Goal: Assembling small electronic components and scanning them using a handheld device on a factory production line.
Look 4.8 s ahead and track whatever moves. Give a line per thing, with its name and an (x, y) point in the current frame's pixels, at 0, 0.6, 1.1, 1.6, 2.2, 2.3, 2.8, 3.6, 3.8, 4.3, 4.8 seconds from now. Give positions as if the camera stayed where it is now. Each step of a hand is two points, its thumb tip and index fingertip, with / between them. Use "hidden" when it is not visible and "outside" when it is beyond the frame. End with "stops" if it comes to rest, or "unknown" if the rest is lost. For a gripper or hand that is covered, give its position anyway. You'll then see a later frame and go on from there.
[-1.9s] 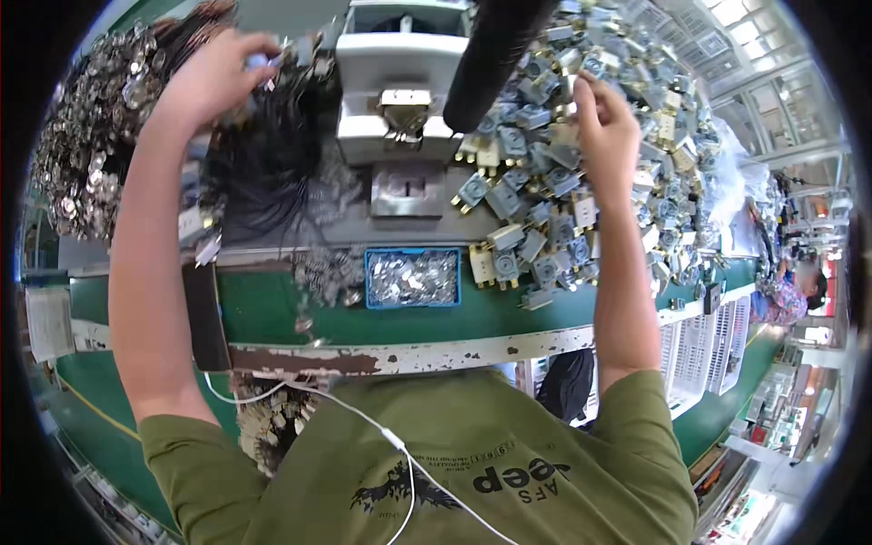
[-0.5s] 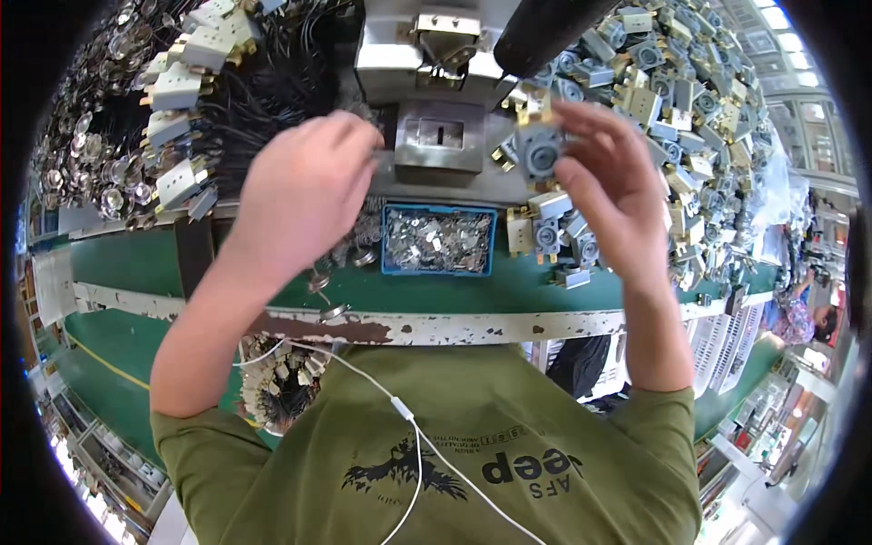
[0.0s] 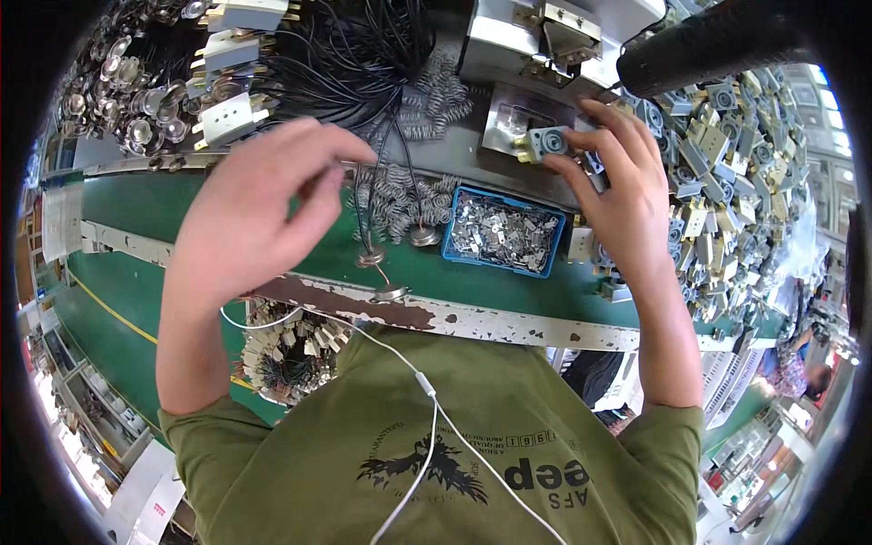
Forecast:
black electric screwdriver: (722, 44) (722, 44) (722, 44) (722, 44) (722, 44) (722, 44) (722, 44) (722, 44) (722, 44) (722, 44) (663, 48)
gray thermostat body with brass terminals: (548, 142) (537, 123) (537, 123) (537, 123) (537, 123) (537, 123) (537, 123) (537, 123) (537, 123) (537, 123) (531, 129)
metal sensor disc with black capillary lead: (391, 293) (455, 286) (552, 220) (580, 224) (589, 175) (595, 148) (545, 177) (542, 175) (530, 189) (542, 156) (522, 127)
small steel coil spring: hidden hidden (437, 61) hidden hidden hidden (521, 165) (523, 168) (514, 181) hidden hidden
left hand: (329, 176)/(352, 159) (376, 202)/(405, 188) (422, 73)/(434, 53) (516, 124)/(526, 112) (509, 164)/(511, 141) (510, 158)/(511, 135) (482, 155)/(493, 146) (504, 186)/(479, 167) (497, 190)/(470, 167) (516, 166)/(550, 132) (506, 136)/(521, 109)
right hand: (554, 156)/(570, 131) (428, 320)/(417, 223) (542, 221)/(526, 203) (553, 240)/(563, 181) (569, 191)/(582, 147) (588, 161)/(602, 120) (556, 174)/(535, 152) (534, 201)/(533, 155) (534, 206)/(531, 162) (672, 157)/(687, 106) unknown

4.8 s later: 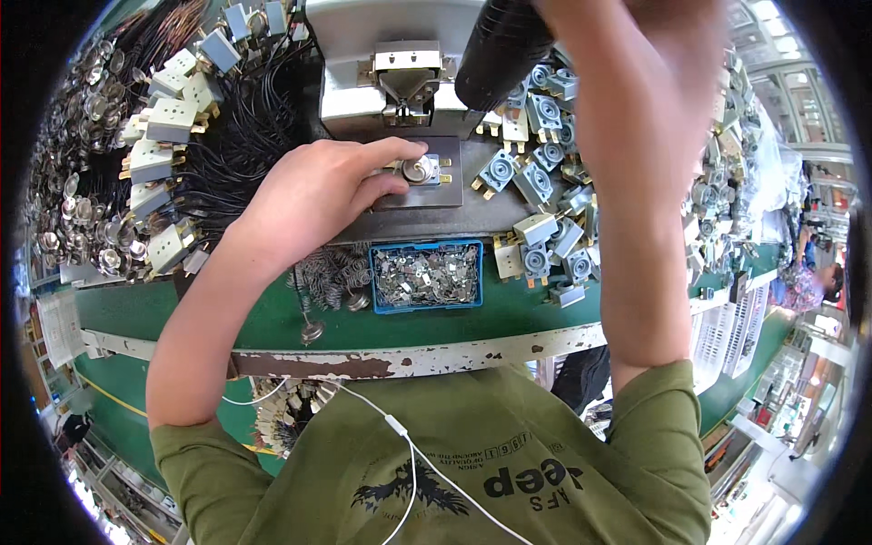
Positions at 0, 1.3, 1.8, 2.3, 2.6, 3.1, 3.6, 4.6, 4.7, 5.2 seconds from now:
black electric screwdriver: (504, 44) outside outside outside outside outside outside outside outside (609, 17)

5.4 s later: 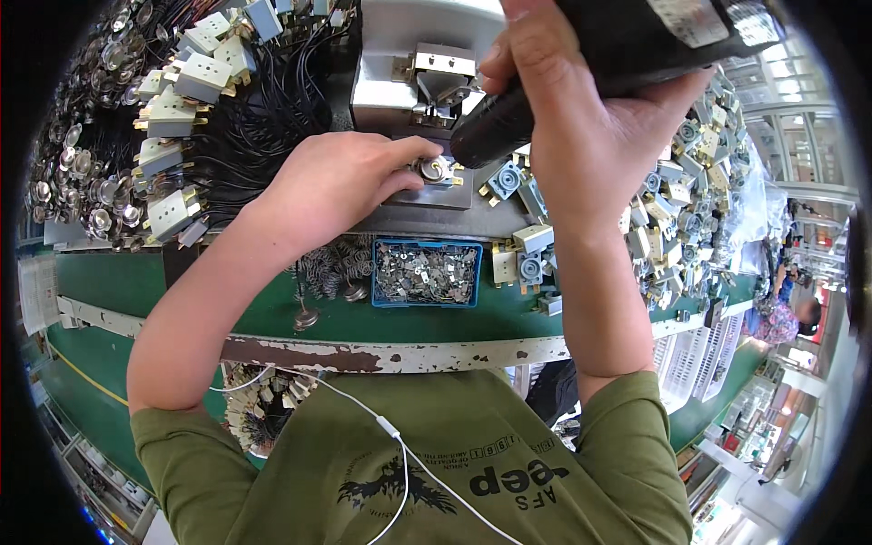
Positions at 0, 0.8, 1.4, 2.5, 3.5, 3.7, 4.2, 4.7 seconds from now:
black electric screwdriver: (613, 48) (581, 61) (575, 100) (642, 13) (598, 58) (565, 56) (516, 55) (420, 80)
left hand: (414, 183)/(426, 151) (412, 181)/(426, 151) (414, 266)/(424, 255) (428, 293)/(446, 284) (406, 188)/(400, 173) (393, 187)/(394, 172) (389, 192)/(391, 183) (404, 182)/(388, 156)
right hand: (478, 10)/outside (435, 40)/outside (604, 46)/(648, 36) outside outside outside outside outside

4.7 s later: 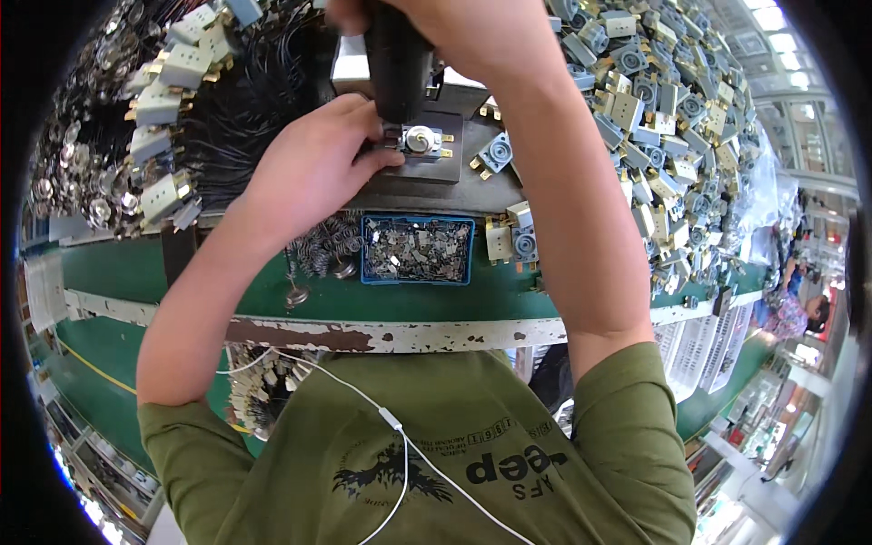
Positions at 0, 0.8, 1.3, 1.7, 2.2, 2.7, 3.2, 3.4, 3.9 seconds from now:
black electric screwdriver: (399, 54) (425, 37) (416, 17) outside (548, 26) stops
gray thermostat body with brass terminals: (422, 142) (428, 146) (425, 144) (427, 171) (200, 32) (232, 10) (200, 52) stops
metal sensor disc with black capillary lead: (420, 139) (420, 144) (418, 142) (413, 167) hidden hidden hidden hidden hidden
gray thermostat body with brass terminals: hidden hidden hidden hidden hidden (602, 127) (607, 130) (607, 132) (534, 147)
left hand: (392, 158)/(377, 133) (402, 161)/(379, 139) (397, 156)/(366, 137) (402, 188)/(421, 155) (168, 53)/(173, 24) (231, 22)/outside (264, 191)/(260, 178) (284, 218)/(281, 202) (256, 209)/(260, 185)

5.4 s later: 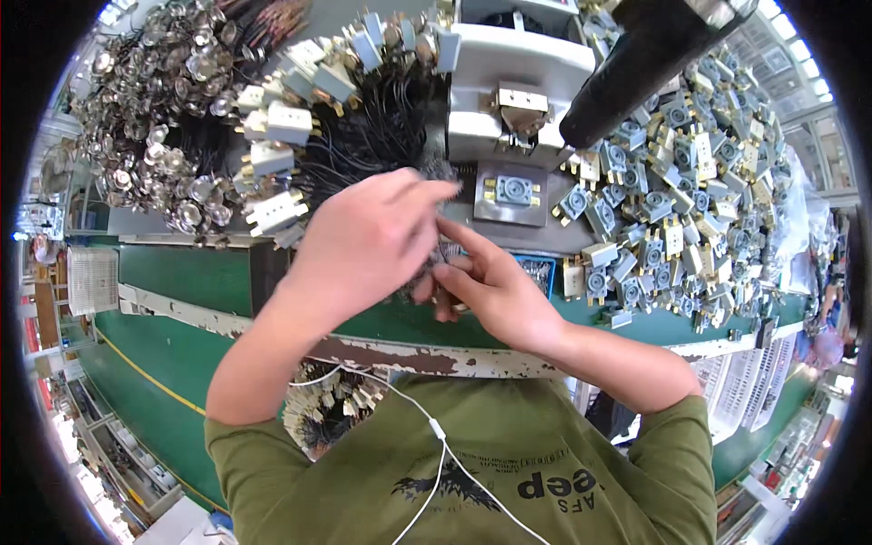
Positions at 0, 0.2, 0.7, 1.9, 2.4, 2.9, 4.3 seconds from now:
metal sensor disc with black capillary lead: (456, 302) (483, 295) (558, 240) (562, 225) (537, 273) (558, 245) (497, 230)
small steel coil spring: hidden hidden (470, 152) (524, 224) (521, 233) (519, 243) hidden
left hand: (421, 226)/(436, 204) (434, 140)/(464, 115) (456, 158)/(472, 144) (481, 229)/(497, 218) (462, 270)/(476, 263) (488, 253)/(497, 240) (465, 244)/(479, 222)
right hand: (432, 270)/(432, 218) (460, 255)/(440, 241) (542, 252)/(529, 224) (547, 241)/(543, 208) (530, 175)/(528, 159) (552, 264)/(552, 213) (517, 223)/(506, 218)

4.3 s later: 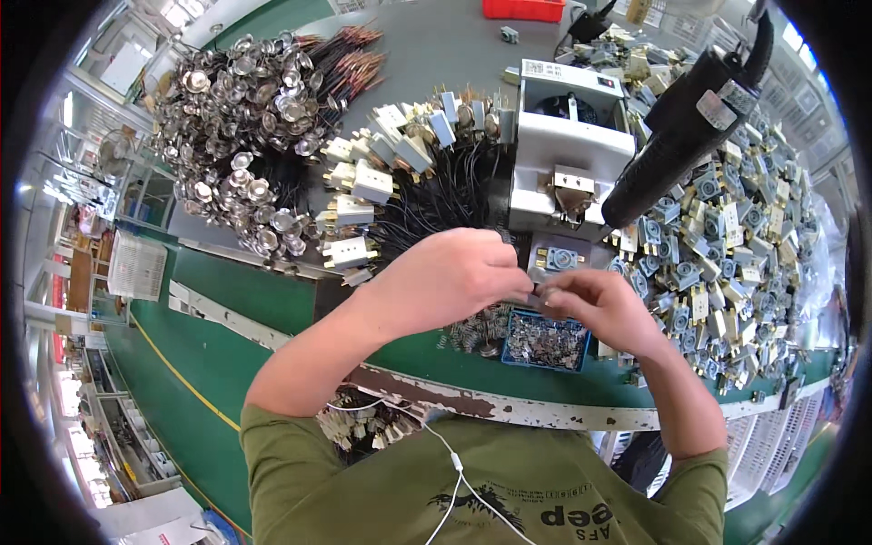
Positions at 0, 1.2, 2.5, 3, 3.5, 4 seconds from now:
black electric screwdriver: (681, 129) (681, 129) (607, 167) (698, 149) (706, 102) (691, 99)
metal sensor disc with black capillary lead: (540, 293) (558, 309) (553, 254) stops
left hand: (512, 303)/(525, 285) (533, 310)/(528, 291) (538, 265)/(556, 242) stops
right hand: (558, 287)/(550, 282) (561, 315)/(549, 287) (700, 127)/(719, 96) (698, 138)/(719, 118) (610, 77)/(641, 75) (584, 81)/(661, 68)

